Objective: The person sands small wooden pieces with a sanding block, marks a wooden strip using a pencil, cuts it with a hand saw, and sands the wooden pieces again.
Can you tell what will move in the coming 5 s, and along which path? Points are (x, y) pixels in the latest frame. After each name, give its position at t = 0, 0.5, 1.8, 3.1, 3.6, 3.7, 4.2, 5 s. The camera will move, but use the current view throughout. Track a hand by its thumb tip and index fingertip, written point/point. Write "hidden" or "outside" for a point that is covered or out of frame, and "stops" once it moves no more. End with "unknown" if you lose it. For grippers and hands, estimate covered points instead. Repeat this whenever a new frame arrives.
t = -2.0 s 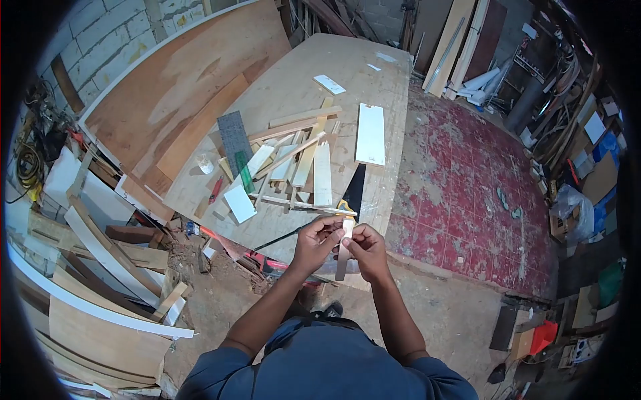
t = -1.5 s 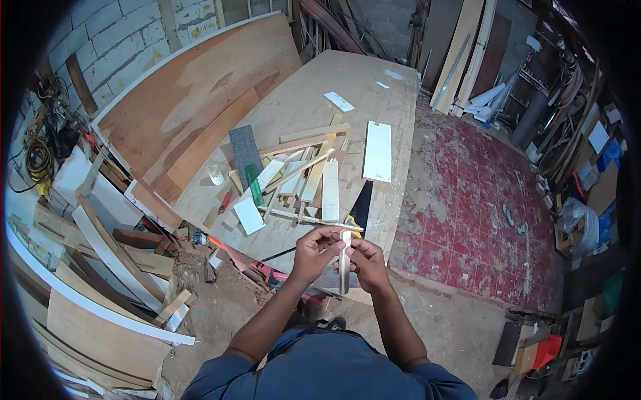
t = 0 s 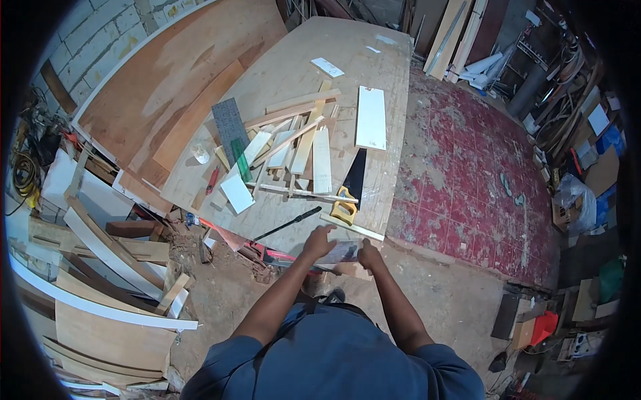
small wooden piece: (361, 252) (344, 253) (343, 247) (341, 242) (342, 226) stops
left hand: (336, 241)/(334, 228) (334, 252)/(333, 246) (333, 252)/(331, 247) (339, 227)/(340, 219) (331, 226)/(332, 215) (324, 222)/(326, 213) (315, 223)/(318, 213) (316, 227)/(316, 219)
right hand: (359, 250)/(363, 243) (356, 252)/(356, 250) (357, 249)/(359, 242) (347, 236)/(345, 232) (348, 236)/(353, 225) (355, 233)/(359, 223) (367, 226)/(368, 218) (368, 230)/(368, 223)

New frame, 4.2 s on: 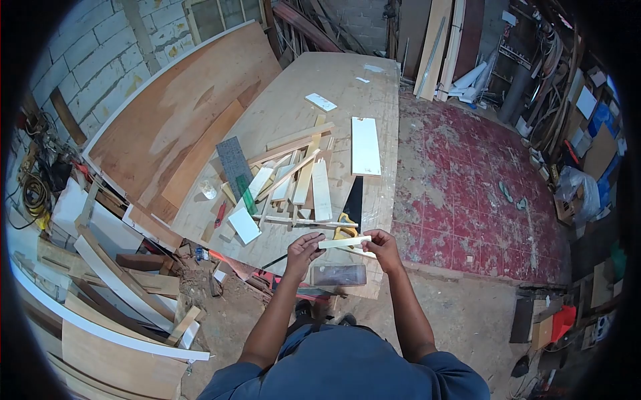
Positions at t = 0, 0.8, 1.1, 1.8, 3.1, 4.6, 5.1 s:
sanding block: (339, 275) (339, 275) (339, 275) (339, 275) (344, 274) (347, 277) (313, 252)
small wooden piece: (344, 242) (344, 245) (344, 255) (325, 271) (350, 271) hidden (372, 289)
left hand: (316, 243)/(318, 235) (317, 248)/(317, 241) (322, 260)/(323, 251) (315, 267)/(319, 261) (335, 275)/(342, 266) (334, 276)/(342, 266) (298, 261)/(305, 238)
right hand: (364, 243)/(364, 236) (365, 247)/(365, 240) (365, 256)/(365, 250) (333, 282)/(334, 271) (355, 280)/(355, 275) (359, 295)/(361, 295) (375, 300)/(375, 291)

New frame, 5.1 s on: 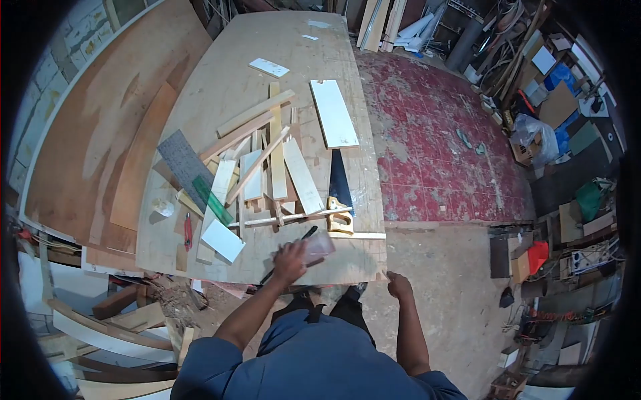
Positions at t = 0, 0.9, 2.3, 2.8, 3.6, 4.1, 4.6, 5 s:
sanding block: (311, 249) (265, 255) stops
small wooden piece: (384, 273) (387, 248) (367, 237) (371, 240) (377, 241) stops
left hand: (305, 269)/(306, 242) (290, 231)/(289, 228) (333, 247)/(330, 238) (365, 247)/(367, 234) (362, 240)/(362, 238) stops
right hand: (390, 283)/(387, 274) (400, 255)/(397, 248) (382, 237)/(380, 236) (384, 241)/(382, 238) (389, 244)/(386, 241) (390, 239)/(387, 240) stops

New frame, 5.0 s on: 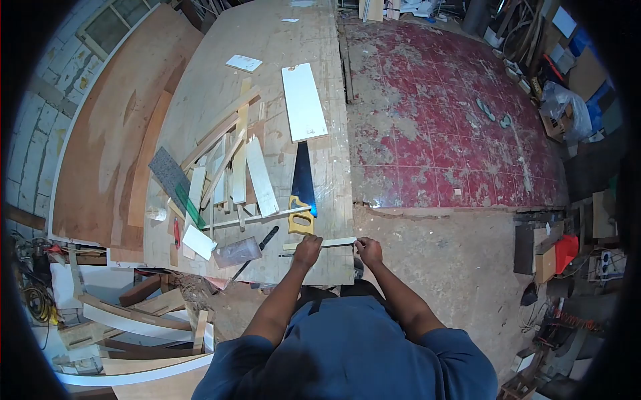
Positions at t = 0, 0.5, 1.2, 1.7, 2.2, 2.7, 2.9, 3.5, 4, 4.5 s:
left hand: (320, 247)/(320, 242) (319, 247)/(320, 241) (319, 250)/(319, 243) (327, 258)/(322, 250) (327, 258)/(321, 246) (317, 251)/(316, 244) stops

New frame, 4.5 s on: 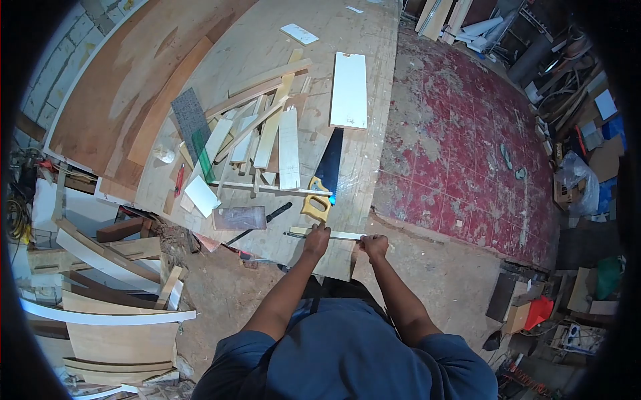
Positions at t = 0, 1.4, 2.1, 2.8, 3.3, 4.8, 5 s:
dark pencil: (296, 235) (296, 235) (315, 218) (319, 224) stops
left hand: (324, 235)/(325, 234) (343, 258)/(341, 241) (342, 253)/(341, 239) (340, 252)/(340, 240) (332, 246)/(338, 234) (343, 256)/(343, 240) (344, 252)/(343, 238)
right hand: (363, 236)/(364, 241) (341, 229)/(346, 226) (315, 229)/(318, 224) (321, 231)/(321, 226) stops

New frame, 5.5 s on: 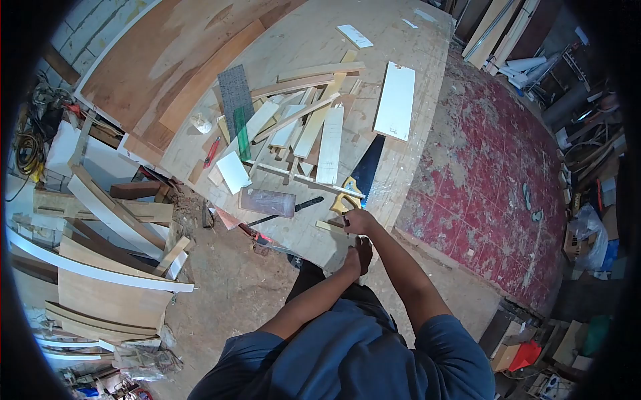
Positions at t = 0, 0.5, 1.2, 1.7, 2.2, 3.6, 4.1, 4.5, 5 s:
small wooden piece: hidden hidden hidden hidden (357, 236) (291, 191) (282, 187) stops
dark pencil: (345, 220) (345, 220) (346, 219) (348, 223) (357, 213) (340, 235) (284, 209) stops
left hand: (363, 257)/(364, 245) (363, 257)/(365, 245) (362, 254)/(364, 240) (363, 253)/(364, 241) (360, 262)/(361, 247) (279, 203)/(277, 193) (273, 215)/(273, 202) (279, 240)/(287, 229) (269, 210)/(269, 190)
right hand: (346, 228)/(349, 223) (345, 229)/(349, 222) (347, 227)/(349, 224) (348, 229)/(349, 225) (359, 214)/(358, 213) (343, 243)/(342, 227) (311, 201)/(311, 196) (320, 195)/(320, 190) (303, 200)/(305, 199)

